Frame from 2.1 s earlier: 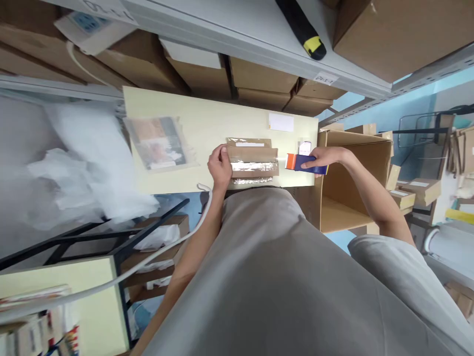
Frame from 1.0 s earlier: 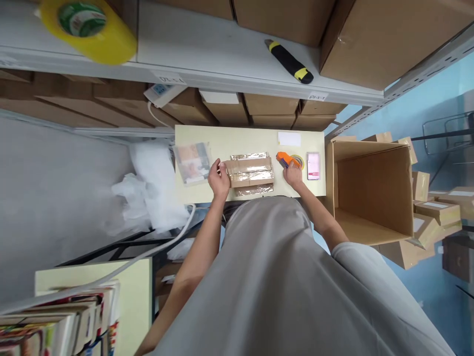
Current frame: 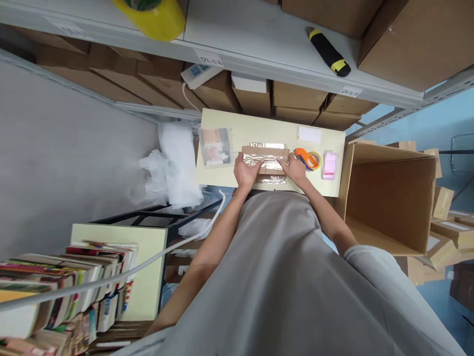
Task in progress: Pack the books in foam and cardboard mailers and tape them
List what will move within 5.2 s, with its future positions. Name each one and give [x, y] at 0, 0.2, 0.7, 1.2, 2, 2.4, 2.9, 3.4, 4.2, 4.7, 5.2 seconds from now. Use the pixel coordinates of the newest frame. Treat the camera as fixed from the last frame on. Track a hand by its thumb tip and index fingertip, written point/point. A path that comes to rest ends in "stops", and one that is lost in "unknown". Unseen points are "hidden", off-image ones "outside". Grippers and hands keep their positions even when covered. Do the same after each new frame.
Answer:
small cardboard mailer box: [265, 163] [265, 161] [263, 142] [264, 152] [259, 150] [261, 149] [266, 154] [264, 157] [259, 156] [247, 149] [266, 170]
foam-wrapped book: [216, 146] [216, 146] [216, 146] [216, 146] [216, 146] [216, 146] [216, 146] [216, 146] [216, 147] [195, 137] [249, 139]
right hand: [280, 157]/[288, 159] [282, 156]/[287, 159] [285, 166]/[290, 165] [294, 153]/[289, 149] [289, 153]/[285, 151] [274, 157]/[274, 158] [293, 161]/[293, 159] [292, 161]/[294, 161] [268, 163]/[270, 166] [245, 148]/[250, 149] [263, 130]/[260, 143]

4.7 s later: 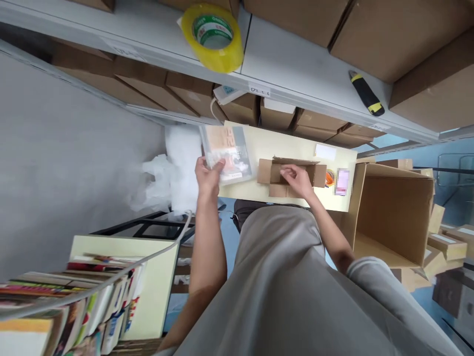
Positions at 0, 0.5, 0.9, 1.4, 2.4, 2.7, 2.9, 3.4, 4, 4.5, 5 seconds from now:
small cardboard mailer box: [291, 176] [327, 206] stops
foam-wrapped book: [227, 153] [291, 165] [310, 171] [320, 190] [322, 190] [321, 190] [316, 192] [317, 196] [320, 190] [304, 179] [298, 181]
left hand: [226, 159]/[214, 158] [281, 172]/[275, 165] [298, 177]/[288, 170] [319, 187]/[317, 177] [312, 181]/[305, 182] [306, 178]/[298, 179] [301, 176]/[296, 177] [304, 178]/[296, 175] [288, 176]/[292, 174] [282, 169]/[286, 165] [280, 172]/[282, 175]
right hand: [280, 169]/[280, 169] [311, 162]/[296, 167] [323, 171]/[314, 173] [318, 176]/[313, 180] [327, 185]/[324, 184] [334, 177]/[328, 183] [329, 177]/[326, 172] [321, 190]/[317, 184] [322, 179]/[319, 174] [308, 172]/[306, 170] [305, 174]/[300, 174]

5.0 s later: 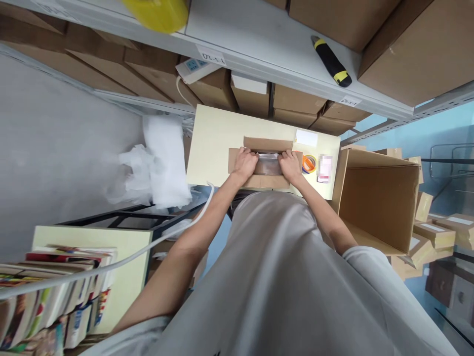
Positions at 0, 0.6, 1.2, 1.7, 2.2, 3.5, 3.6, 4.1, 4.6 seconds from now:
orange and blue tape dispenser: [309, 163] [309, 163] [309, 163] [309, 163] [309, 163] [298, 153] [293, 155] [271, 164] [270, 169]
left hand: [254, 159]/[259, 162] [244, 163]/[241, 150] [262, 188]/[257, 165] [255, 162]/[252, 144] [248, 161]/[249, 160] [287, 169]/[285, 166] [284, 168]/[282, 164] [263, 170]/[260, 158] [259, 170]/[261, 163]
right hand: [282, 160]/[278, 161] [294, 162]/[295, 153] [281, 188]/[281, 171] [287, 163]/[289, 145] [287, 159]/[286, 163] [292, 162]/[287, 155] [287, 163]/[281, 155] [271, 175]/[269, 163] [275, 181]/[275, 173]

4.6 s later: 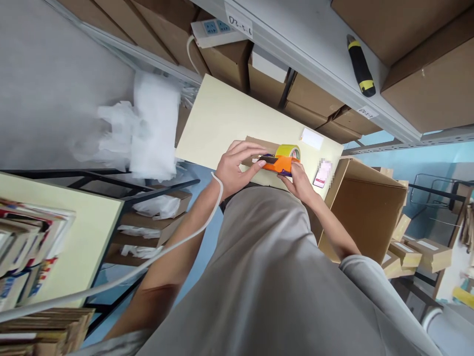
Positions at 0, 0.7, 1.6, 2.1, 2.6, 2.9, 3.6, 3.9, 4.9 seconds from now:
small cardboard mailer box: [264, 147] [264, 147] [264, 147] [264, 147] [264, 147] [264, 147] [264, 147] [270, 159] [259, 150]
orange and blue tape dispenser: [280, 162] [282, 164] [284, 156] [281, 155] [283, 155] [292, 162] [307, 170] [310, 162] [304, 164]
left hand: [266, 161]/[268, 154] [265, 165]/[266, 160] [235, 147]/[233, 149] [243, 150]/[241, 153] [250, 151]/[244, 152] [249, 153]/[244, 152] [249, 153]/[245, 152] [246, 151]/[242, 150] [244, 148]/[239, 141]
right hand: [276, 176]/[277, 168] [280, 179]/[279, 174] [280, 163]/[294, 167] [275, 161]/[291, 165] [275, 162]/[292, 165] [288, 168]/[301, 171] [303, 174]/[310, 172] [304, 165]/[309, 165] [302, 198]/[303, 195]

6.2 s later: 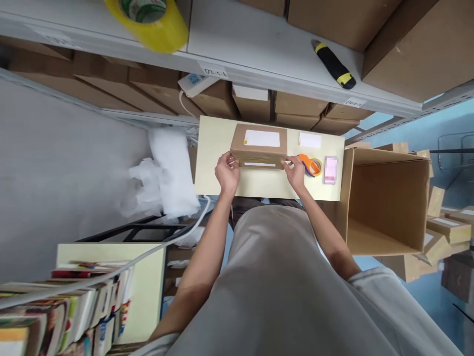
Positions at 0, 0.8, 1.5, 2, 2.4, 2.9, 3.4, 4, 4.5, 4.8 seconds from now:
small cardboard mailer box: [259, 146] [253, 157] stops
orange and blue tape dispenser: [310, 165] [306, 162] [280, 196] [295, 216] [298, 221] [299, 220] [300, 215] [307, 204] [300, 175] [296, 174]
left hand: [236, 164]/[234, 153] [264, 176]/[253, 168] [281, 212]/[277, 208] [285, 230]/[279, 218] [289, 230]/[288, 223] [292, 227]/[290, 223] [291, 228]/[288, 227] [278, 208]/[279, 209] [264, 179]/[264, 180] [259, 173]/[259, 174]
right hand: [283, 162]/[282, 161] [304, 169]/[306, 165] [282, 208]/[280, 202] [291, 229]/[289, 217] [299, 229]/[297, 220] [305, 227]/[303, 224] [305, 222]/[301, 219] [309, 215]/[312, 210] [301, 183]/[303, 182] [295, 181]/[298, 179]

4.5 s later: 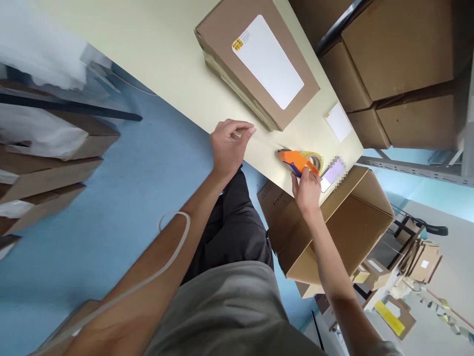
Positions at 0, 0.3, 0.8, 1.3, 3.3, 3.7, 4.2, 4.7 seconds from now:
small cardboard mailer box: [259, 61] [259, 61] [259, 61] [263, 39] hidden [261, 101] [260, 102] [255, 99]
orange and blue tape dispenser: [299, 163] [295, 157] [288, 159] [276, 163] [262, 146] [249, 151] [302, 167] [299, 145]
left hand: [254, 127]/[252, 129] [254, 111]/[252, 114] [241, 99]/[221, 89] [283, 108]/[271, 85] unknown
right hand: [294, 173]/[297, 173] [288, 166]/[292, 166] [281, 167]/[284, 169] [264, 171]/[264, 172] [267, 158]/[260, 154] [252, 165]/[243, 161] [298, 177]/[297, 171] [299, 154]/[295, 150]

